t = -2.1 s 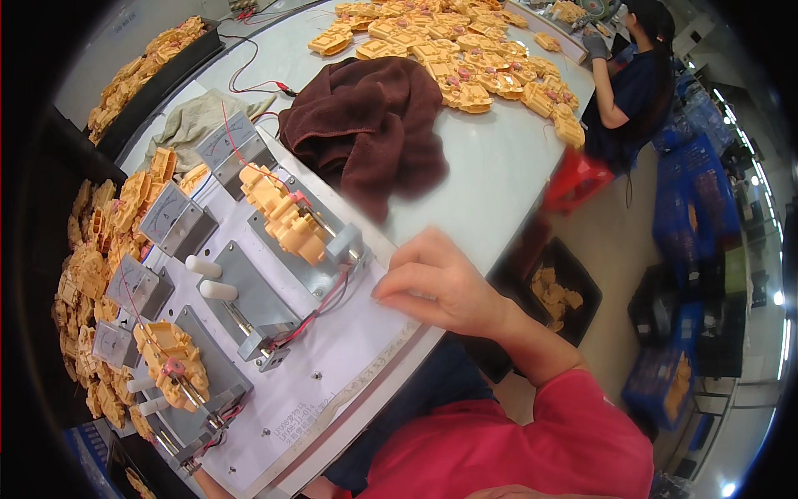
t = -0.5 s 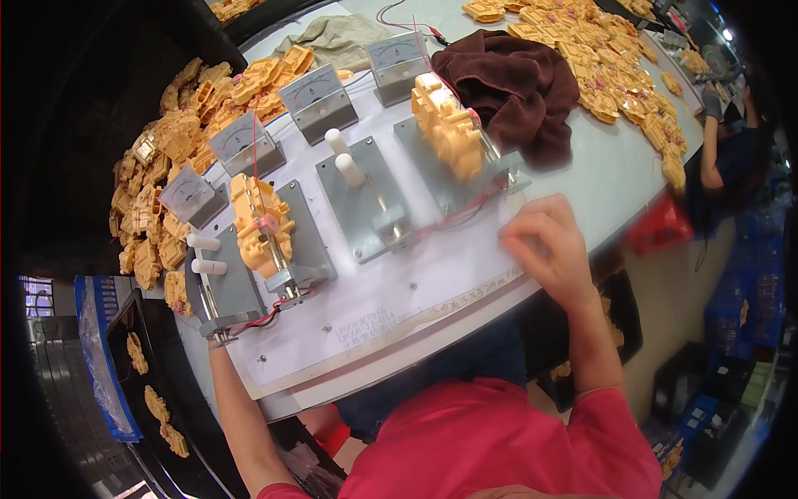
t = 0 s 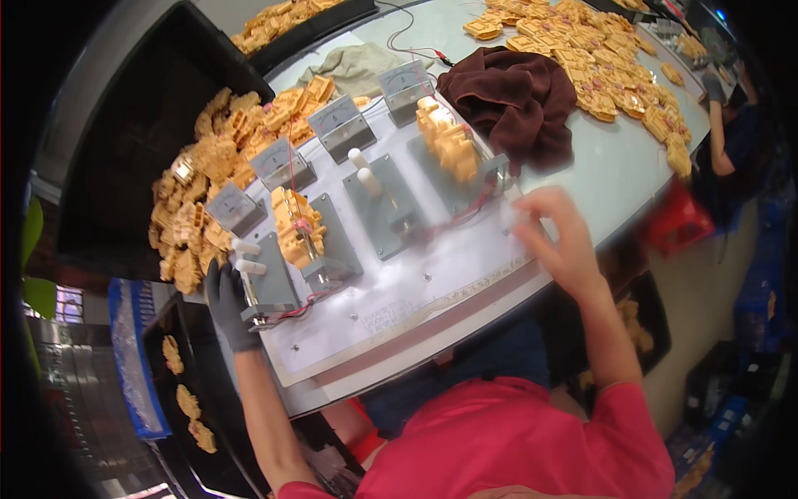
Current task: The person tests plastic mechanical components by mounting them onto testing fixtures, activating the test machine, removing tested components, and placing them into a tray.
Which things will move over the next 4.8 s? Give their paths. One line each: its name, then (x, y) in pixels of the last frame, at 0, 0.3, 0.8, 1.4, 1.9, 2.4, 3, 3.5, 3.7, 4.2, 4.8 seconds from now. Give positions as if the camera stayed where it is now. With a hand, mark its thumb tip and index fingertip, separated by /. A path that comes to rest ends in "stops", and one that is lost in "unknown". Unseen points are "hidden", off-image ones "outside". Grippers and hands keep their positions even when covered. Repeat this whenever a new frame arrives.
yellow plastic gearbox: (297, 226) (297, 226) (297, 226) (297, 226) (304, 234) (312, 242) hidden hidden hidden (218, 464) (218, 464)
yellow plastic gearbox: (224, 298) (224, 298) (224, 298) (224, 298) (224, 298) (224, 298) (224, 298) (230, 314) (232, 321) (239, 337) (235, 342)
left hand: (222, 274)/(216, 260) (249, 230)/(227, 176) (413, 117)/(430, 93) (177, 326)/(163, 307) (344, 214)/(328, 187) (323, 200)/(308, 170) (144, 339)/(124, 332) (238, 267)/(224, 240) (249, 275)/(229, 246) (249, 338)/(228, 321) (197, 343)/(221, 304)
right hand: (518, 228)/(520, 204) (493, 207)/(499, 174) (516, 192)/(517, 182) (443, 290)/(433, 254) (389, 281)/(386, 265) (357, 313)/(338, 273) (341, 337)/(319, 281) (345, 330)/(323, 269) (346, 328)/(325, 269) (367, 312)/(344, 262) (308, 356)/(280, 306)

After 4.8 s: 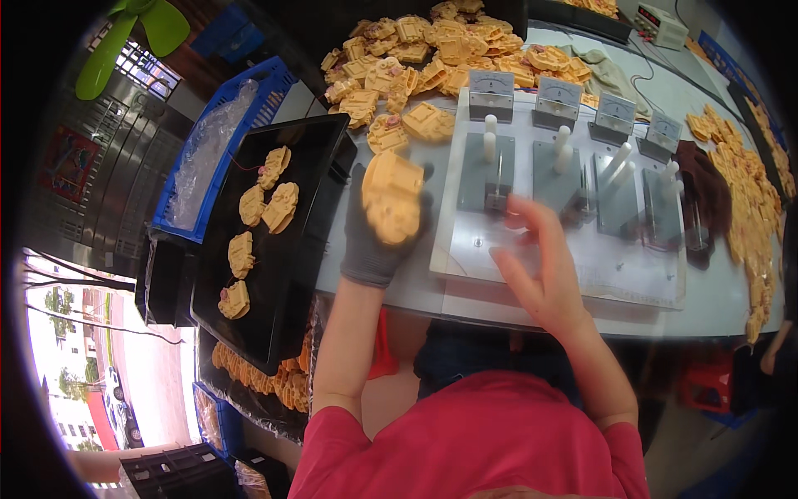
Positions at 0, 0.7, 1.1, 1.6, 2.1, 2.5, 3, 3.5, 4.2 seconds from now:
yellow plastic gearbox: (393, 197) (405, 185) (406, 195) (402, 192) (453, 132) (489, 153) (505, 139) stops
yellow plastic gearbox: (387, 132) (387, 132) (387, 132) (387, 132) hidden hidden hidden (378, 132) (368, 213)
left hand: (349, 168)/(404, 155) (373, 173)/(397, 150) (392, 193)/(394, 159) (377, 174)/(390, 154) (437, 92)/(448, 86) (509, 110)/(495, 108) (430, 102)/(422, 94) (408, 164)/(391, 133) (358, 206)/(361, 178)
right hand: (495, 258)/(514, 199) (490, 259)/(503, 196) (491, 260)/(503, 197) (488, 257)/(496, 194) (484, 267)/(489, 218) (483, 269)/(487, 217) (479, 256)/(491, 230) (476, 246)/(481, 237) (471, 258)/(479, 250)

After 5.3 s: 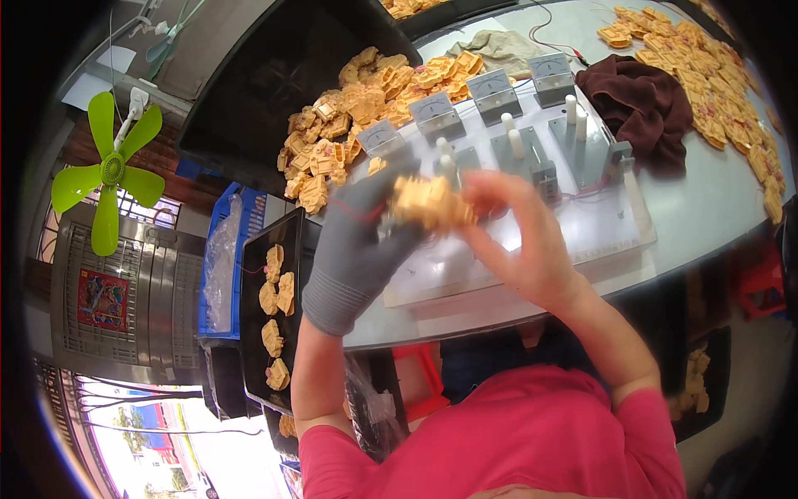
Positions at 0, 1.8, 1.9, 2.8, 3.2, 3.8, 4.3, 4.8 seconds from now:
yellow plastic gearbox: (430, 203) (343, 160) (352, 155) (452, 174) (448, 165) stops
yellow plastic gearbox: (356, 193) (356, 193) (356, 193) (356, 193) (356, 193) (369, 219) (402, 216) (569, 151)
left hand: (426, 230)/(409, 160) (302, 186)/(316, 135) (311, 180)/(321, 131) (441, 205)/(459, 134) (316, 176)/(300, 156) (375, 225)/(365, 204) (349, 214)/(369, 168) (559, 172)/(522, 92)
right hand: (463, 233)/(465, 177) (464, 252)/(468, 227) (464, 251)/(468, 227) (465, 242)/(471, 213) (473, 256)/(480, 251) (477, 260)/(480, 253) (467, 284)/(475, 205) (567, 201)/(595, 152)

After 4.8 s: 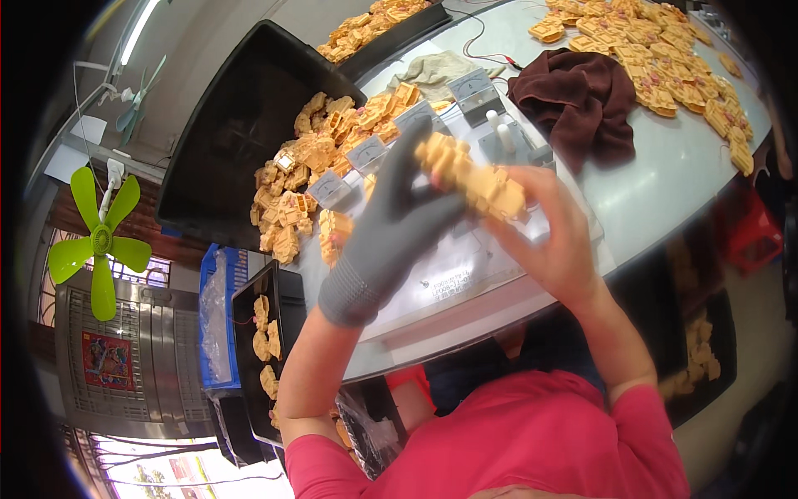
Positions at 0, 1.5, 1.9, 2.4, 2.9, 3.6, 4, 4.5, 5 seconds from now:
yellow plastic gearbox: (471, 177) (400, 111) (441, 103) (505, 127) (506, 136) stops
left hand: (460, 202)/(427, 127) (385, 122)/(386, 105) (427, 91)/(430, 80) (517, 126)/(495, 88) (487, 139)/(468, 88) (295, 255)/(291, 241) (320, 248)/(316, 237) (322, 250)/(320, 240) (328, 249)/(326, 238)
right hand: (488, 222)/(503, 169) (534, 193)/(544, 181) (538, 193)/(546, 184) (535, 193)/(545, 180) (544, 178)/(559, 163) (559, 208)/(563, 205) (578, 196)/(582, 196) (584, 192)/(583, 196) (591, 190)/(586, 197)

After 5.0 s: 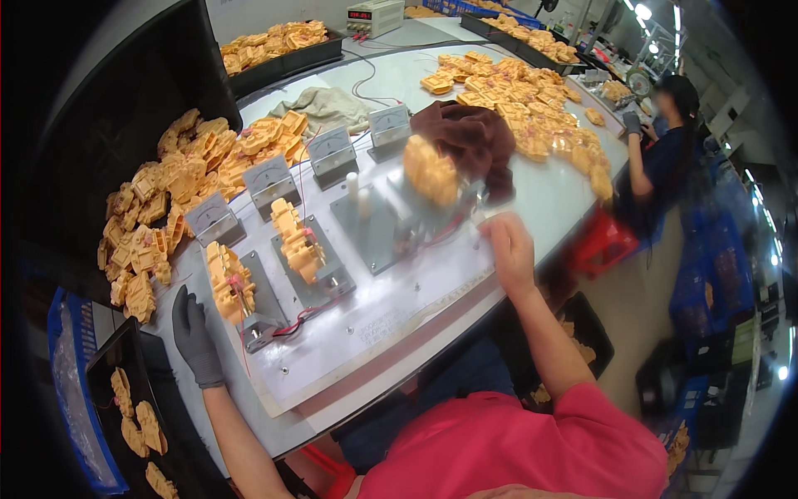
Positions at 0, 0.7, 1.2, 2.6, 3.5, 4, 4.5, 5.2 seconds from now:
left hand: (190, 303)/(184, 290) (190, 296)/(185, 280) (183, 296)/(177, 280) (200, 287)/(195, 273) (199, 290)/(193, 275) (197, 292)/(192, 277) (185, 330)/(178, 314) (192, 374)/(185, 358)
right hand: (493, 222)/(484, 229) (496, 217)/(484, 226) (488, 211)/(477, 220) (500, 201)/(488, 211) (499, 204)/(487, 214) (498, 207)/(485, 217) (491, 241)/(486, 237) (494, 272)/(486, 258)

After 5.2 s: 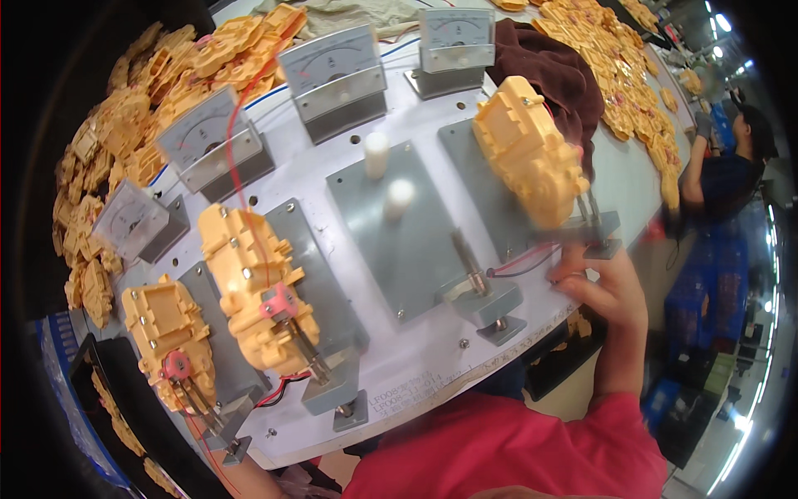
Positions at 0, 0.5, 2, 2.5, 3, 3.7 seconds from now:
left hand: (168, 355)/(159, 335) (162, 335)/(153, 313) (183, 306)/(173, 279) stops
right hand: (554, 296)/(550, 275) (561, 278)/(564, 270) (406, 379)/(390, 381) (405, 381)/(391, 382) (397, 381)/(386, 378) (335, 437)/(311, 440)

